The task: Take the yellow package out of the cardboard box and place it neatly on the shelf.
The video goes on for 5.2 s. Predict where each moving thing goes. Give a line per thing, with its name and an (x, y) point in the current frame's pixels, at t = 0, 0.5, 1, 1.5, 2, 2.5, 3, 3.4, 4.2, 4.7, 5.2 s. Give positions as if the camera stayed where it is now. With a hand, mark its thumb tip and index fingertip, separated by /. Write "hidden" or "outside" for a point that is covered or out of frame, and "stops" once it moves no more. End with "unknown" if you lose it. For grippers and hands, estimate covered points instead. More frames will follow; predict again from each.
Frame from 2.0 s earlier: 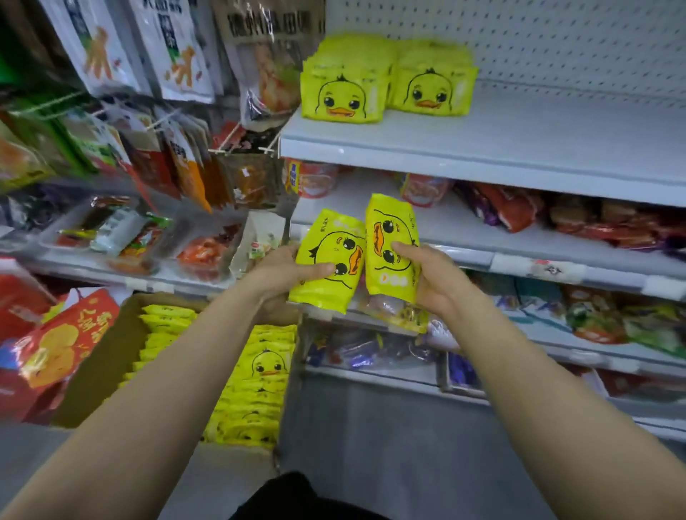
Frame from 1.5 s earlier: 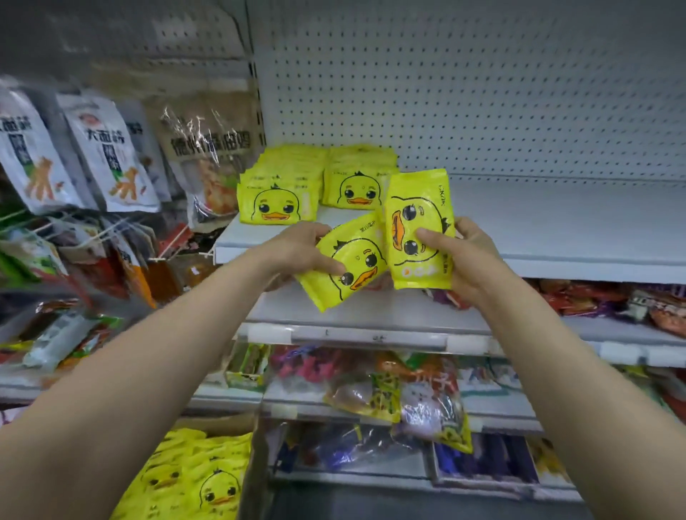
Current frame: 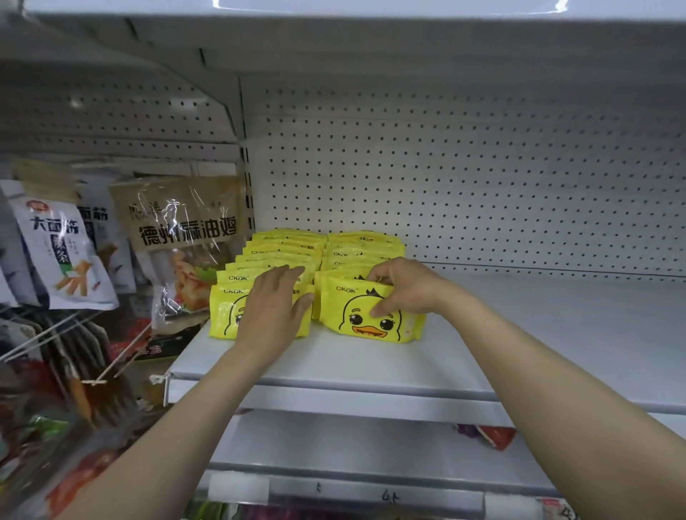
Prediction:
left hand: (308, 297)/(298, 271) (314, 310)/(299, 284) (314, 305)/(297, 277) (270, 365)/(244, 311) outside outside outside outside outside outside outside
right hand: (369, 317)/(363, 290) (362, 311)/(355, 277) (363, 310)/(361, 272) (337, 332)/(342, 288) outside/(41, 452) outside outside outside outside outside outside

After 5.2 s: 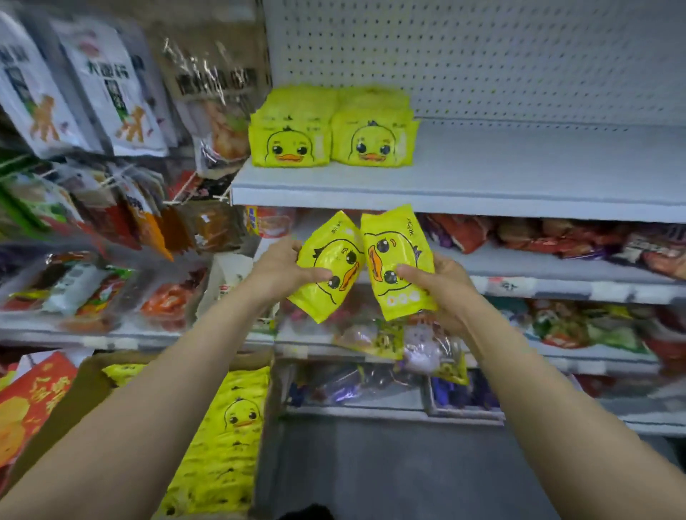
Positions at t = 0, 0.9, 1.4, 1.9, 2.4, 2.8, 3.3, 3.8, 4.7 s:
yellow duck package: (329, 266) (468, 105) (457, 92) (455, 92) (458, 79) (458, 79) hidden hidden hidden
yellow duck package: (398, 263) (526, 94) (519, 78) (513, 81) (487, 97) (449, 115) (439, 114) (439, 110) (449, 112)
left hand: (337, 279)/(310, 260) (452, 131)/(452, 110) (432, 116)/(436, 95) (427, 112)/(433, 90) (435, 92)/(429, 78) (417, 105)/(397, 99) (418, 103)/(397, 99) (418, 101)/(396, 98) (354, 194)/(330, 155)
right hand: (394, 274)/(398, 260) (525, 101)/(527, 94) (517, 85)/(520, 77) (512, 89)/(515, 79) (489, 105)/(490, 93) (450, 121)/(447, 105) (444, 116)/(448, 95) (449, 110)/(455, 86) (396, 170)/(387, 140)

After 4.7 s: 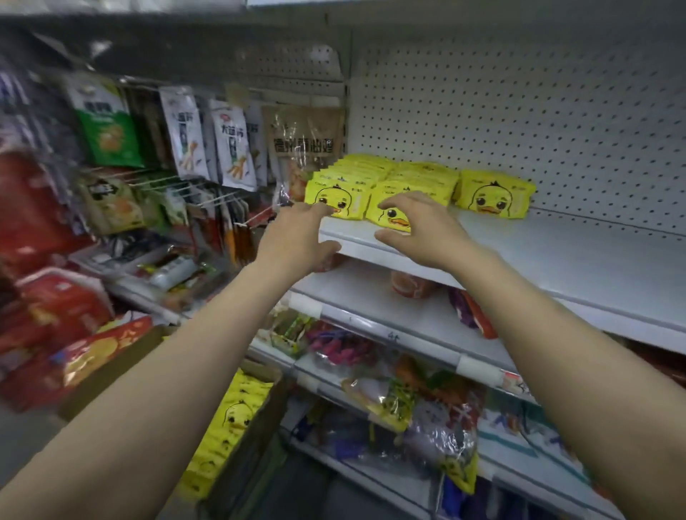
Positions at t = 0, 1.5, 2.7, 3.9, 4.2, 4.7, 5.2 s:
yellow duck package: hidden hidden (180, 370) (295, 316) (382, 281) (485, 223) (489, 200)
yellow duck package: hidden hidden (197, 377) (366, 301) (471, 253) (577, 191) (602, 178)
left hand: (337, 244)/(328, 211) (153, 351)/(159, 340) (166, 384)/(184, 356) (292, 325)/(298, 326) (374, 278)/(373, 272) (490, 219)/(488, 204) (486, 196)/(487, 182)
right hand: (377, 232)/(380, 207) (176, 360)/(191, 353) (202, 375)/(203, 369) (358, 310)/(367, 302) (465, 262)/(481, 255) (573, 198)/(588, 193) (604, 182)/(616, 174)

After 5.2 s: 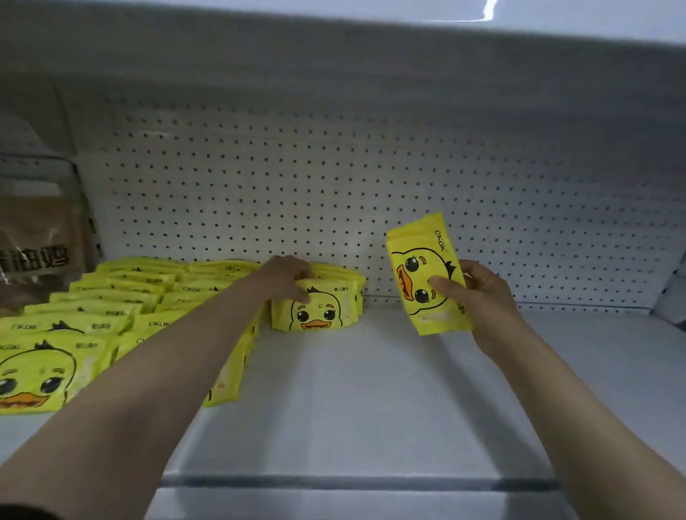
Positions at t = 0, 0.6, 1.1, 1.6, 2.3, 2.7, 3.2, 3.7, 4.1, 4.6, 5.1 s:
yellow duck package: (428, 274) (377, 285) (323, 314) (316, 309) (327, 298) stops
left hand: (311, 300)/(311, 279) (308, 292)/(295, 262) (272, 314)/(251, 294) (273, 311)/(253, 297) (244, 330)/(228, 298) outside/(21, 450) unknown
right hand: (431, 283)/(439, 269) (380, 292)/(385, 277) (321, 317)/(319, 292) (317, 308)/(317, 281) (297, 312)/(308, 280) (128, 479)/(154, 398) outside outside outside outside outside

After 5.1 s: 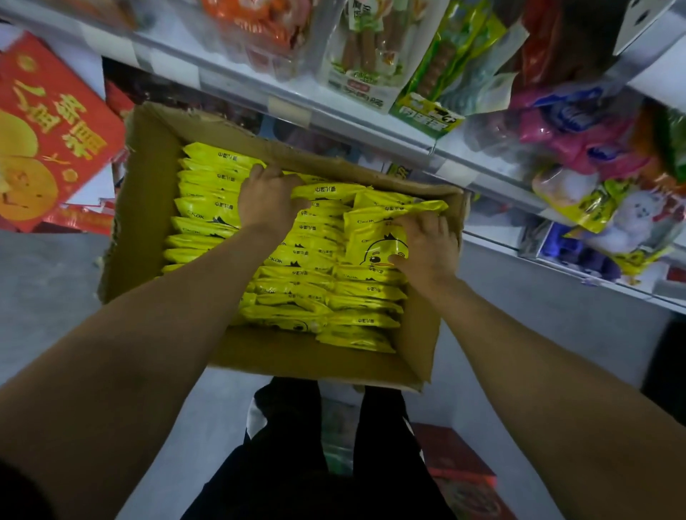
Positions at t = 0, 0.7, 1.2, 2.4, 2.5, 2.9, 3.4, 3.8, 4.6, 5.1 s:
yellow duck package: (325, 193) (311, 236) outside hidden hidden hidden hidden hidden hidden hidden
yellow duck package: (388, 238) (384, 246) outside hidden hidden hidden hidden hidden hidden hidden
left hand: (308, 202)/(297, 180) (297, 245)/(263, 232) outside unknown
right hand: (391, 258)/(398, 220) (395, 252)/(407, 235) outside unknown

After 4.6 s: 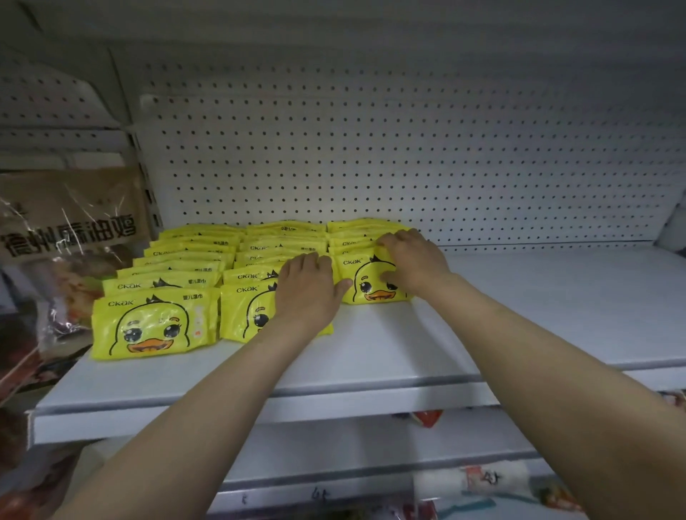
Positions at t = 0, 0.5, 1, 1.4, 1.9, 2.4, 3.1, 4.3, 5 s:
left hand: (348, 277)/(325, 261) (307, 276)/(275, 254) outside unknown
right hand: (382, 277)/(379, 240) (352, 260)/(356, 225) outside/(14, 369) outside outside outside outside outside outside

